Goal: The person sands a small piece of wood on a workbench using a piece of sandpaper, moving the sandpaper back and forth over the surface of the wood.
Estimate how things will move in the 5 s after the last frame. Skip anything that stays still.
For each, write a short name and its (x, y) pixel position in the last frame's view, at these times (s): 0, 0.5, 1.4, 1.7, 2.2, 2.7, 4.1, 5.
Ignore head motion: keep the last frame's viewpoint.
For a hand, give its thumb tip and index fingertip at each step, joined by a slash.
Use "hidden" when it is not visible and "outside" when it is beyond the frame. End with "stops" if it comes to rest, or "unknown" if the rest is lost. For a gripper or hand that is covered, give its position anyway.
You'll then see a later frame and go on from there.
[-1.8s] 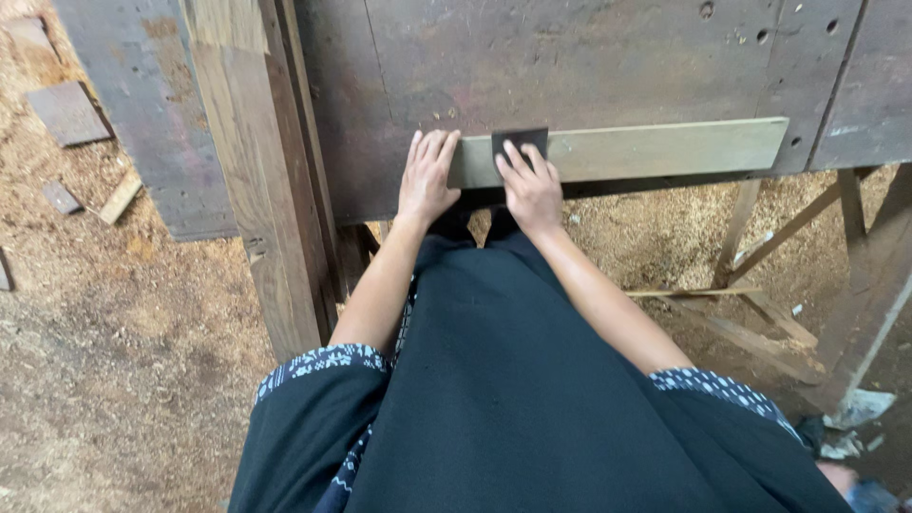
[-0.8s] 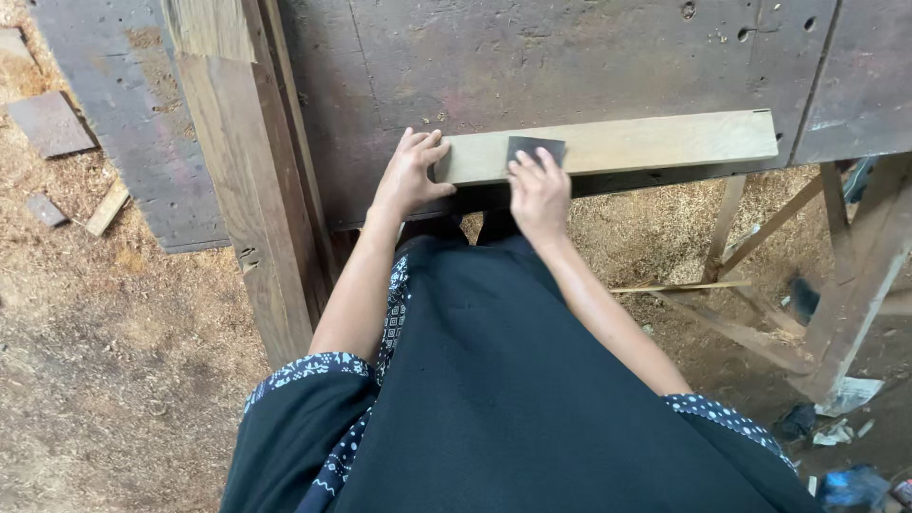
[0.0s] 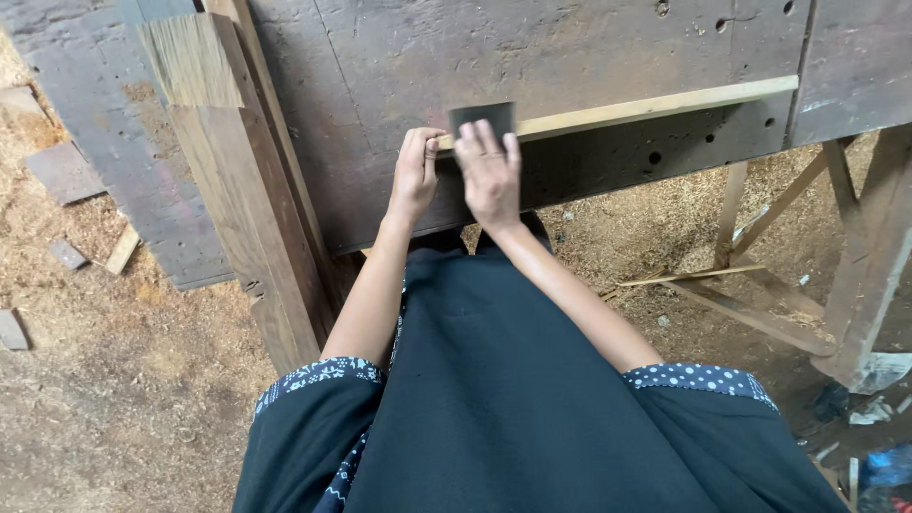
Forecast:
long pale wooden plank: (610, 114) (607, 104) (596, 114) (582, 116) (575, 115) (566, 116) (405, 144) (296, 188)
dark square of sandpaper: (482, 124) (487, 129) (561, 80) (573, 49) (576, 42) stops
left hand: (433, 139)/(440, 134) (441, 168)/(441, 135) (437, 161)/(444, 141) (439, 157)/(443, 136) (490, 151)/(494, 117) (487, 139)/(490, 135) (397, 218)/(352, 197) (365, 230)/(294, 255)
right hand: (466, 157)/(456, 138) (474, 165)/(465, 148) (556, 90)/(556, 84) (571, 62)/(570, 54) (554, 150)/(555, 100) (601, 116)/(578, 100) (425, 127)/(400, 126) (335, 140)/(275, 170)

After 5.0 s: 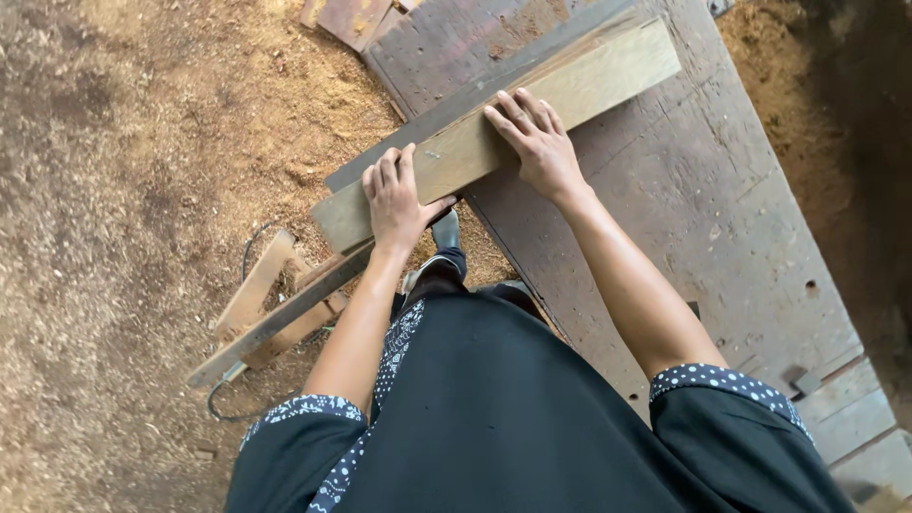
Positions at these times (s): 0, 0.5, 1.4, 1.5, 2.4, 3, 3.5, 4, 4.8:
long pale wooden plank: (492, 137) (399, 109) stops
left hand: (455, 204)/(406, 146) (461, 234)/(419, 187) outside outside outside outside outside outside outside
right hand: (531, 152)/(490, 108) (520, 209)/(506, 178) outside outside outside outside outside outside outside

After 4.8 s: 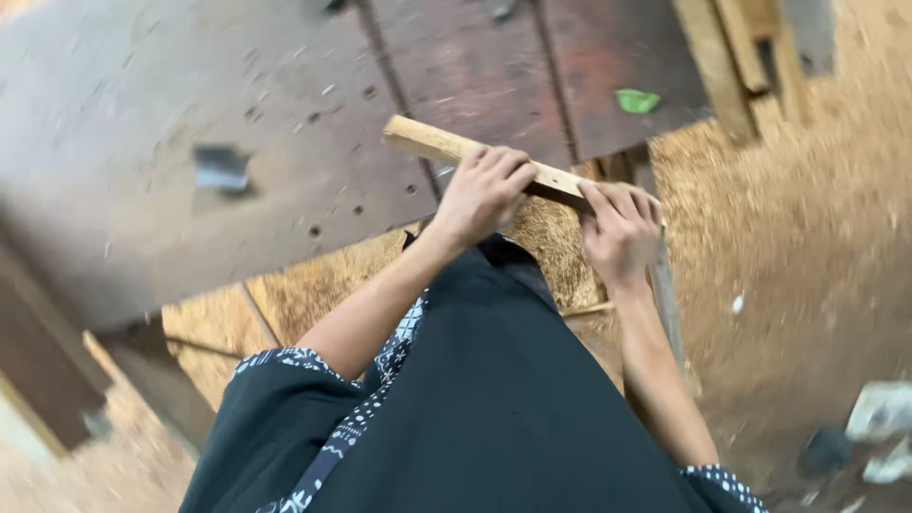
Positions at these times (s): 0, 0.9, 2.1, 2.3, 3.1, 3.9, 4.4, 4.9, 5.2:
short tan wood piece: (524, 174) (400, 364) (293, 336) (281, 330) (240, 328) (242, 337) (239, 335) (238, 328) (245, 331)
dark square of sandpaper: (221, 167) (221, 167) (275, 265) (267, 249) (245, 327) (242, 341) (271, 301) (233, 331) (275, 303)
left hand: (524, 199)/(532, 173) (436, 342)/(415, 320) (319, 328)/(293, 315) (306, 329)/(279, 321) (250, 342)/(238, 329) (260, 349)/(233, 334) (245, 358)/(212, 341) (257, 345)/(227, 329) (255, 347)/(231, 334)
right hand: (591, 209)/(586, 186) (490, 329)/(469, 310) (314, 269)/(287, 249) (305, 245)/(281, 235) (288, 320)/(267, 300) (293, 326)/(276, 314) (290, 293)/(289, 279) (280, 320)/(266, 305) (304, 302)/(298, 288)

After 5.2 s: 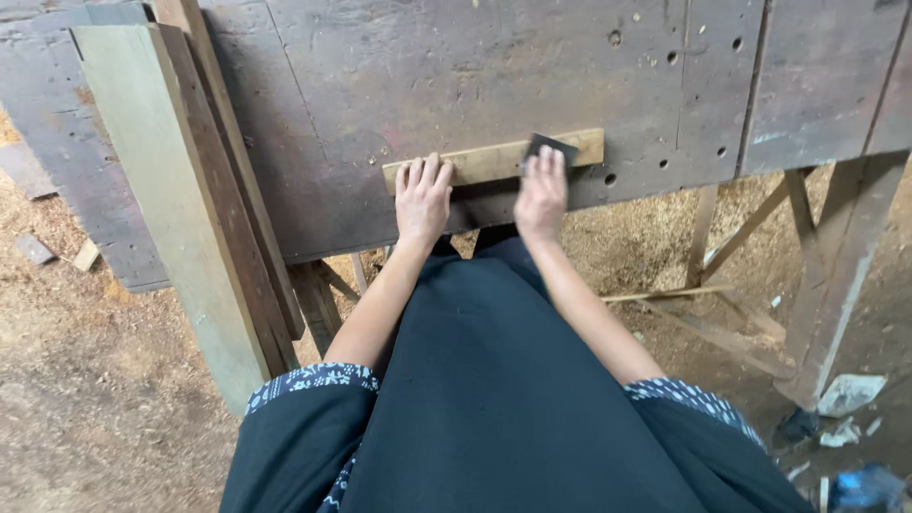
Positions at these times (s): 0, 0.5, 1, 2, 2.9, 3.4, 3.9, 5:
dark square of sandpaper: (550, 154) (490, 174) (538, 150) (546, 163) (555, 152) (505, 180) (565, 159) (559, 158)
left hand: (446, 190)/(446, 163) (442, 188)/(448, 158) (451, 194)/(447, 159) (447, 191)/(450, 156) (445, 192)/(454, 159) (457, 196)/(465, 166) stops
right hand: (529, 176)/(524, 162) (499, 196)/(487, 179) (524, 173)/(531, 152) (532, 178)/(527, 154) (546, 171)/(551, 144) (514, 194)/(503, 178) (550, 175)/(556, 155) (552, 171)/(550, 155)

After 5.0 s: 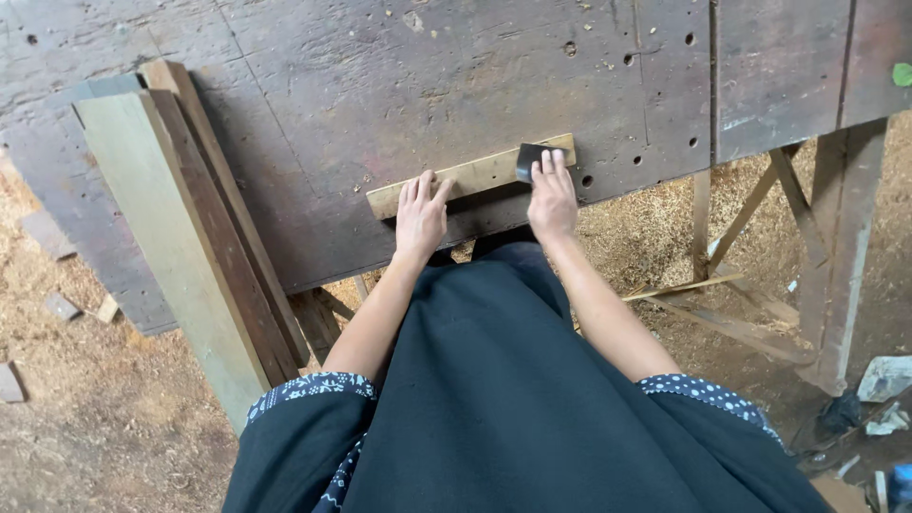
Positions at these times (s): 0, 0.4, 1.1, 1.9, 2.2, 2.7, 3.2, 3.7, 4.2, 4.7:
dark square of sandpaper: (540, 162) (548, 151) (549, 140) (531, 162) (532, 148) (489, 180) (544, 166) (512, 151) (474, 182) (509, 169)
right hand: (534, 176)/(531, 161) (535, 169)/(534, 151) (535, 162)/(528, 146) (532, 187)/(517, 166) (519, 177)/(503, 167) (505, 194)/(486, 184) (541, 180)/(529, 161) (508, 174)/(492, 155) (489, 197)/(464, 187) (511, 192)/(495, 173)

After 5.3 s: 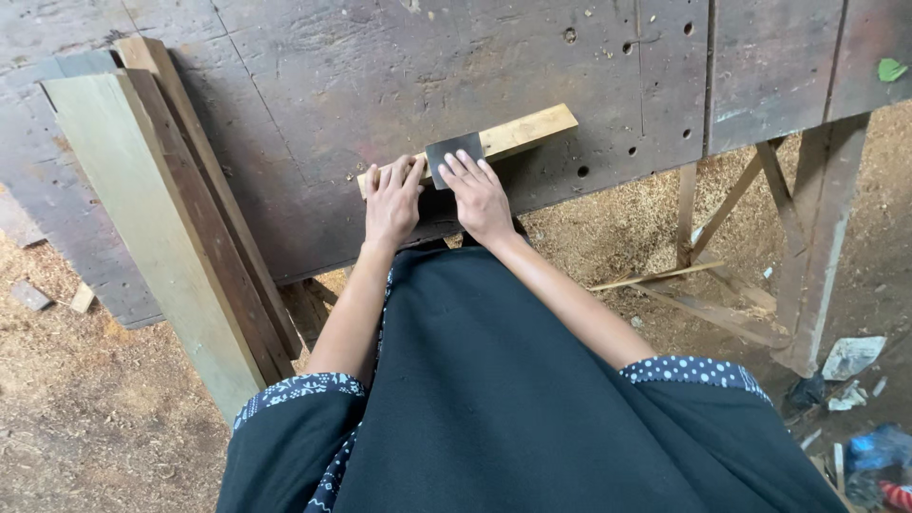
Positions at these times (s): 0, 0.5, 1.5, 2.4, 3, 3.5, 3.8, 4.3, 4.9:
short tan wood piece: (467, 151) (462, 153) (465, 160) (457, 177) (446, 177) stops
dark square of sandpaper: (456, 158) (518, 127) (477, 155) (498, 163) (480, 169) (501, 159) (501, 171) (471, 184) (530, 166)
left hand: (420, 188)/(421, 157) (417, 187)/(417, 160) (406, 190)/(422, 168) (422, 206)/(424, 170) (423, 204)/(417, 164) (423, 204)/(426, 167) (422, 205)/(430, 171) (431, 204)/(434, 173) (415, 207)/(425, 166)
right hand: (465, 185)/(449, 166) (500, 157)/(490, 136) (482, 176)/(469, 173) (489, 184)/(486, 172) (476, 199)/(488, 159) (494, 176)/(484, 153) (501, 184)/(496, 166) (478, 192)/(464, 181) (528, 178)/(518, 158)

